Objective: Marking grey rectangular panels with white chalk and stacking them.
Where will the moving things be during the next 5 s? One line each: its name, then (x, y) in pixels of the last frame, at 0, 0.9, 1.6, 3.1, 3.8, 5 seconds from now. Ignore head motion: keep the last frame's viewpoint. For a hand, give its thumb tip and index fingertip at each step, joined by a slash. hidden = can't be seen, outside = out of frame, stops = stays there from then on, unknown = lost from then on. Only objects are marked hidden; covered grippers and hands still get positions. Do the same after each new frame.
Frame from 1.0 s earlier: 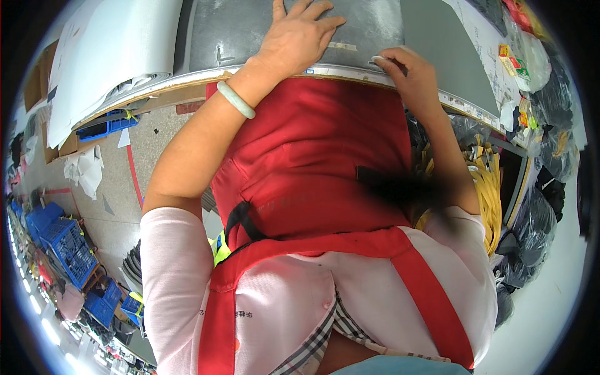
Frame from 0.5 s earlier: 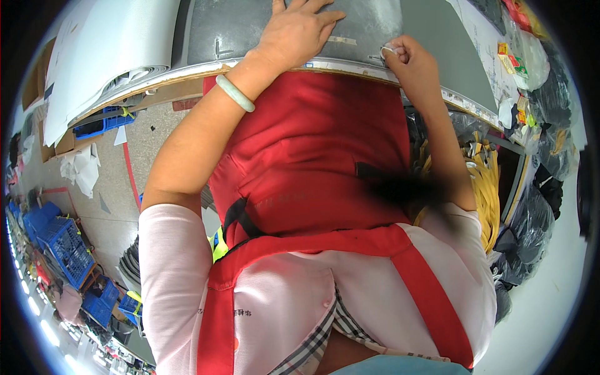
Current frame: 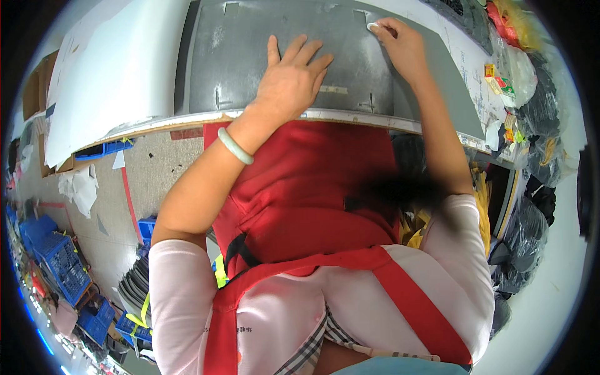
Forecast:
white chalk piece: (372, 26) (373, 8) outside (233, 97) (248, 72) (452, 21)
dark grey slotted marking template: (292, 54) (292, 54) (292, 54) (292, 54) (292, 54) (310, 38)
left hand: (321, 71)/(328, 55) (324, 71)/(331, 55) (328, 74)/(333, 54) (338, 81)/(339, 55) (334, 70)/(337, 54) (307, 107)/(305, 97)
right hand: (373, 31)/(377, 27) (376, 9)/(378, 9) outside (227, 89)/(233, 86) (254, 74)/(257, 68) (455, 29)/(452, 20)

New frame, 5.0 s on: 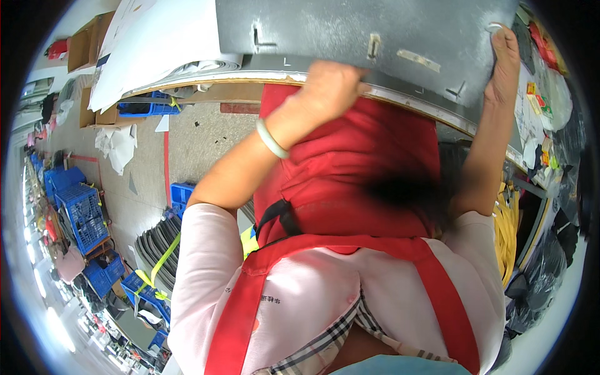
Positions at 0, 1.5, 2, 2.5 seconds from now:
white chalk piece: (494, 27) (482, 61) (479, 58) (444, 39)
dark grey slotted marking template: (370, 28) (387, 29) (393, 34) (364, 40)
grey rectangular panel: (375, 80) (315, 45) (92, 51) hidden
left hand: (364, 87)/(362, 79) outside (94, 63)/(93, 72) (180, 36)/(174, 29)
right hand: (497, 35)/(494, 27) (486, 66)/(477, 56) (479, 62)/(468, 53) (450, 38)/(447, 37)

